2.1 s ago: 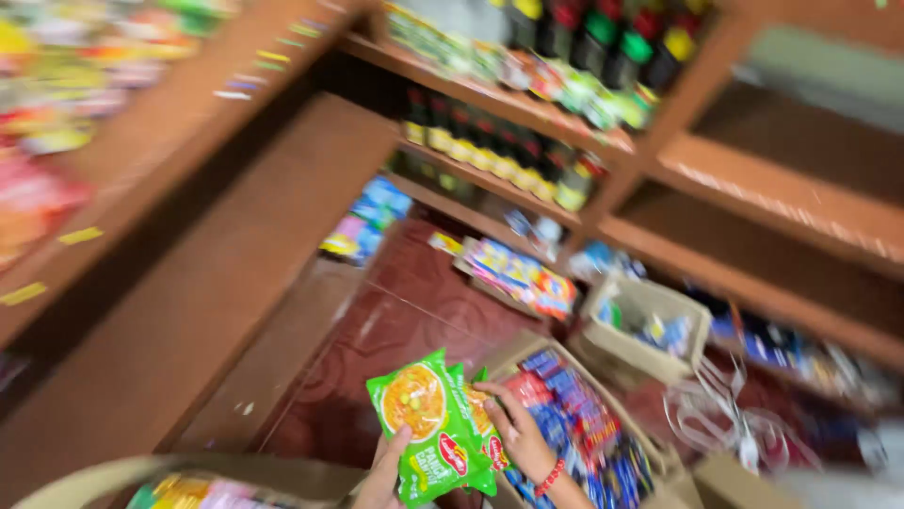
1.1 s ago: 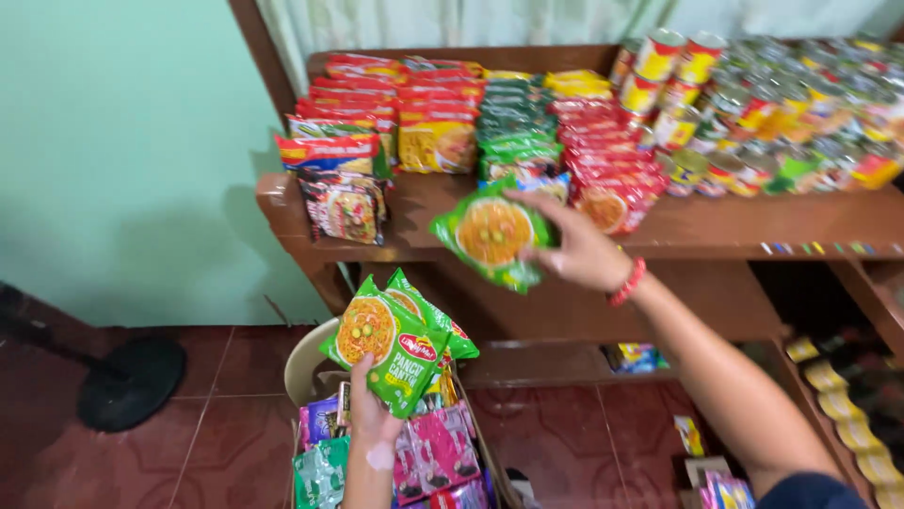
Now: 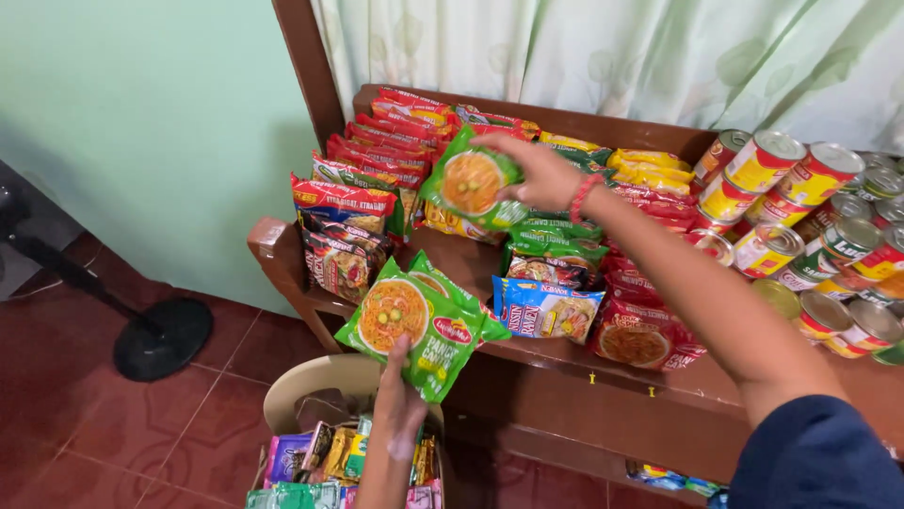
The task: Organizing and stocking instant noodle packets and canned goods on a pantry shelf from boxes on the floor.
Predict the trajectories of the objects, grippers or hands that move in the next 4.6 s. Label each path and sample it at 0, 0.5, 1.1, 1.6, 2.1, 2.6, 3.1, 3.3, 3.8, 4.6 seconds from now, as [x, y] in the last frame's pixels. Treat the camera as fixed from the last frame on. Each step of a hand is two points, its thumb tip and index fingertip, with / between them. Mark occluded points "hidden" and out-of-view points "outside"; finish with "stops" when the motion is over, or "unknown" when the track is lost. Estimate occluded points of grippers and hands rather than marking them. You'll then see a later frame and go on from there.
green Pancit Canton noodle packet: [476, 184] [461, 213] [458, 213] [455, 212] [455, 212] [455, 212] [455, 212] [455, 212] [455, 212] hidden
bunch of green Pancit Canton noodle packets: [417, 327] [405, 336] [437, 247] [433, 247] [441, 239] [447, 236] [435, 240] [452, 257] stops
left hand: [403, 340]/[416, 321] [390, 350]/[404, 330] [425, 311]/[381, 288] [403, 320]/[380, 277] [405, 318]/[383, 273] [395, 318]/[385, 278] [390, 333]/[391, 303] [396, 356]/[404, 331] [452, 477]/[468, 467] outside
right hand: [498, 199]/[472, 137] [475, 218]/[451, 189] [438, 268]/[419, 195] [430, 260]/[405, 210] [435, 266]/[398, 238] [433, 258]/[410, 238] [440, 292]/[410, 258] [436, 322]/[415, 288] [487, 498]/[486, 478] outside

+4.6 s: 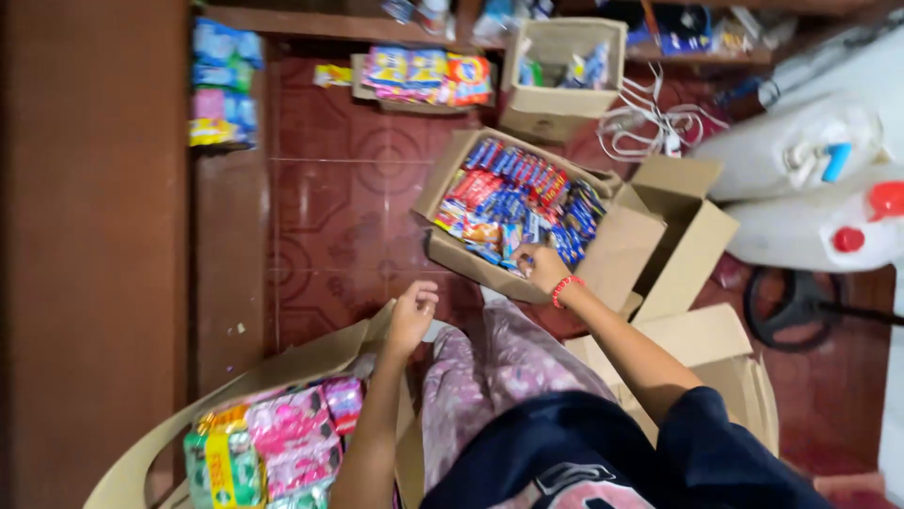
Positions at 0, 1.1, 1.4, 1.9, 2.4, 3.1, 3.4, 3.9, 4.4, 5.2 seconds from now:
dark blue Lucky Me noodle packet: hidden hidden [512, 183] [482, 200] [483, 201] [495, 200] [479, 266] [345, 486] outside outside
left hand: [428, 302]/[432, 289] [475, 252]/[478, 240] [488, 214]/[477, 204] [485, 204]/[459, 196] [486, 203]/[454, 190] [481, 207]/[493, 200] [470, 278]/[468, 258] outside/[318, 465] outside outside
right hand: [519, 264]/[512, 260] [524, 201]/[527, 206] [516, 207]/[515, 203] [520, 202]/[518, 194] [510, 204]/[514, 202] [529, 265]/[532, 220] [547, 354]/[526, 341] [398, 488]/[365, 446] outside outside

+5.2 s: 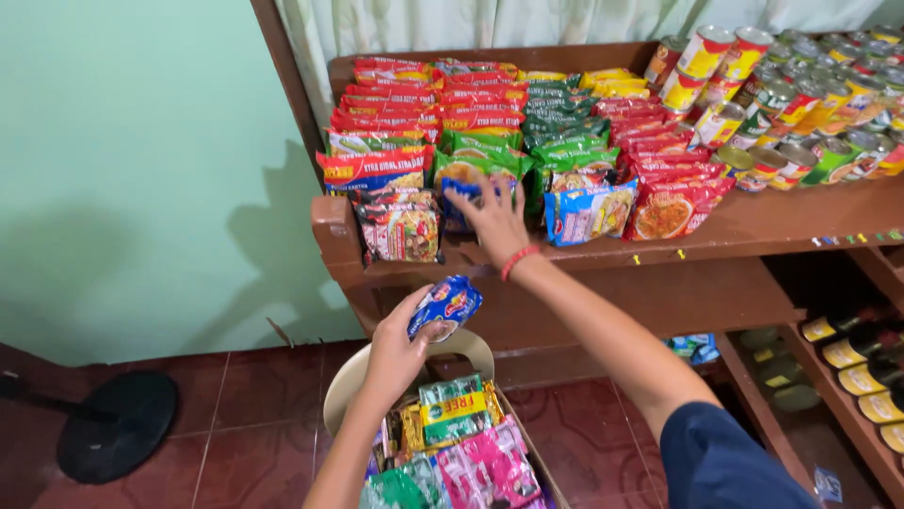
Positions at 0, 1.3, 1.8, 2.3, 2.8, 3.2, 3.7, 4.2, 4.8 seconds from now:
dark blue Lucky Me noodle packet: [477, 201] [466, 185] [466, 185] [466, 185] [466, 185] [466, 185] [466, 185] [466, 185] hidden
dark blue Lucky Me noodle packet: [444, 310] [489, 213] [473, 207] [475, 210] [470, 213] [467, 218] [476, 203] [476, 203] hidden
left hand: [443, 324]/[428, 287] [472, 237]/[495, 206] [430, 251]/[440, 218] [428, 253]/[444, 218] [423, 256]/[442, 215] [426, 258]/[438, 211] [455, 266]/[467, 232] [647, 415]/[670, 406] outside
right hand: [476, 213]/[448, 190] [494, 264]/[487, 239] [459, 241]/[462, 219] [468, 245]/[466, 218] [475, 251]/[457, 212] [474, 258]/[456, 222] [499, 262]/[497, 237] [695, 429]/[695, 412] outside

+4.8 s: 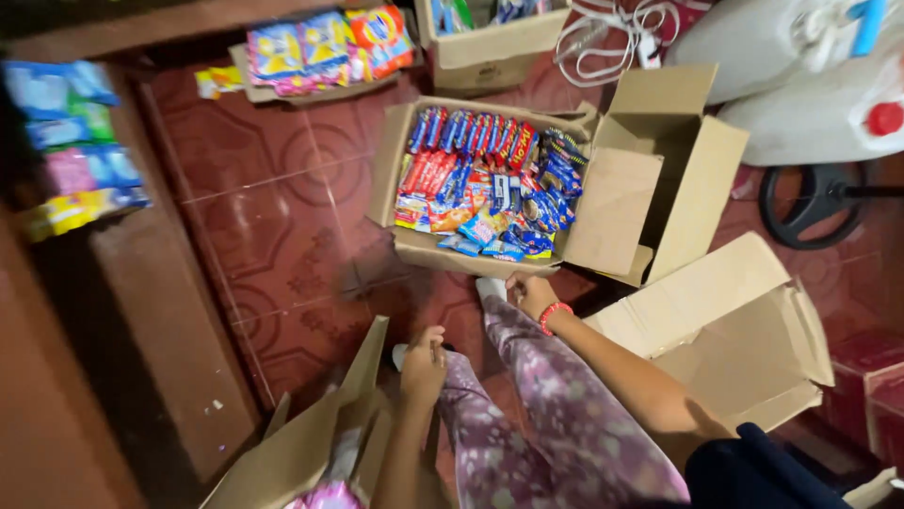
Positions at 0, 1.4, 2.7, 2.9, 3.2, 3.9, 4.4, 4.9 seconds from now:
light blue Nissin Ramen packet: [459, 245] [466, 234] [460, 281] [458, 287] [467, 287] [409, 472] outside outside
dark blue Lucky Me noodle packet: [527, 239] [527, 239] [448, 256] [442, 262] [444, 268] [424, 366] outside outside
left hand: [437, 344]/[440, 331] [468, 234]/[461, 231] [442, 257]/[434, 255] [437, 267]/[427, 268] [435, 271]/[410, 265] [422, 368]/[370, 350] outside outside
right hand: [517, 291]/[508, 287] [547, 208]/[536, 202] [495, 234]/[488, 227] [490, 222]/[473, 213] [494, 220]/[488, 207] [457, 353]/[440, 322] outside outside

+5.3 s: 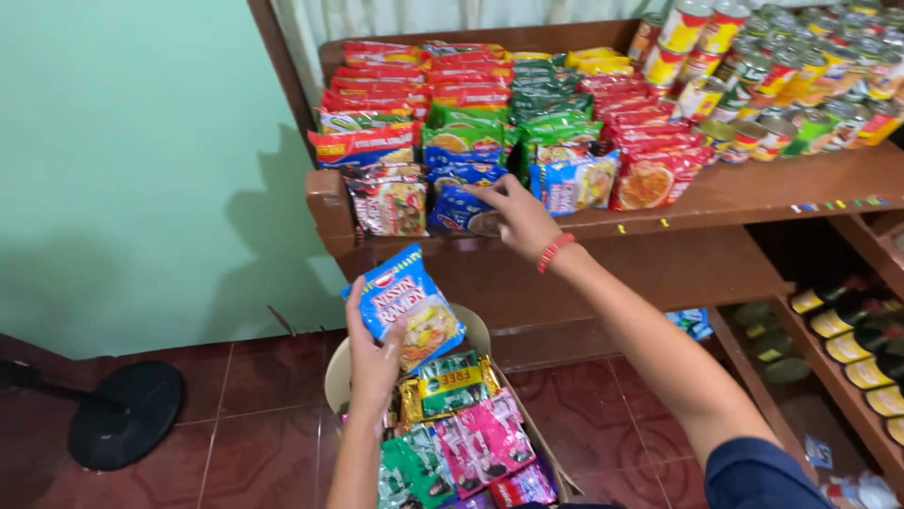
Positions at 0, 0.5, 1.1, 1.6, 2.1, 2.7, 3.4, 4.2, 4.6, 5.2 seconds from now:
light blue Nissin Ramen packet: [405, 310] [401, 300] [413, 298] [519, 274] [658, 265] [590, 206] [578, 191] [597, 185] stops
dark blue Lucky Me noodle packet: [469, 211] [451, 201] [450, 207] [471, 208] stops
left hand: [404, 318]/[362, 279] [402, 310]/[368, 270] [413, 306]/[383, 265] [511, 280]/[484, 239] [555, 232]/[557, 202] [539, 225]/[541, 184] [554, 214]/[565, 176] [589, 207]/[576, 169] [591, 209]/[573, 184] [587, 217]/[574, 180]
right hand: [488, 222]/[469, 182] [458, 213]/[427, 182] [446, 235]/[435, 208] [526, 309]/[538, 276] [651, 294]/[669, 276] [630, 222]/[620, 187] [587, 209]/[574, 176] [625, 205]/[641, 172] [625, 203]/[648, 165] [630, 210]/[661, 175]

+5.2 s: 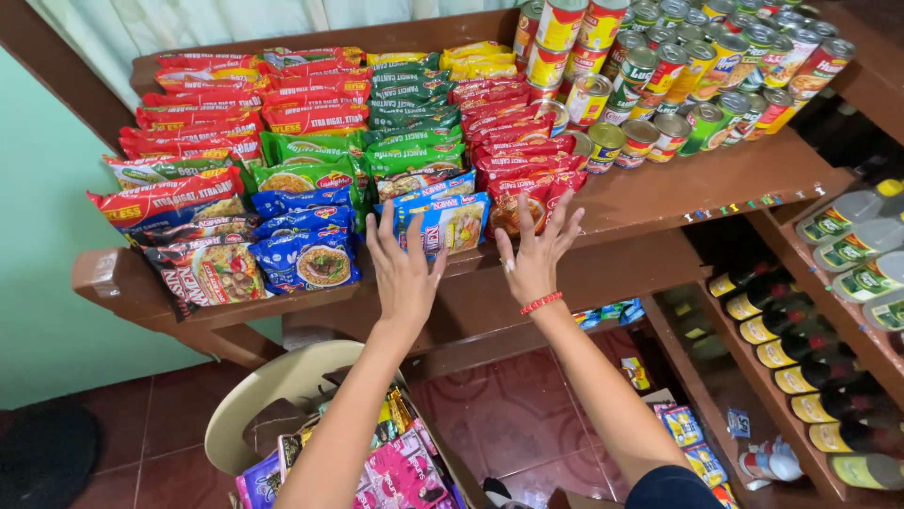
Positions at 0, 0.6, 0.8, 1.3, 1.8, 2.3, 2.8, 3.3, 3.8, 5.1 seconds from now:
light blue Nissin Ramen packet: [444, 226] [409, 182] stops
light blue Nissin Ramen packet: hidden hidden hidden outside outside outside outside outside [673, 453] [277, 334]
light blue Nissin Ramen packet: hidden hidden hidden outside outside outside outside outside outside [372, 308]
left hand: [442, 250]/[414, 215] [511, 369]/[522, 344] [560, 431]/[579, 419] outside outside outside outside outside [706, 473]/[698, 419] [261, 348]/[267, 314]
right hand: [498, 232]/[521, 195] [543, 361]/[561, 336] [587, 446]/[601, 424] outside outside outside outside outside outside [324, 389]/[314, 289]

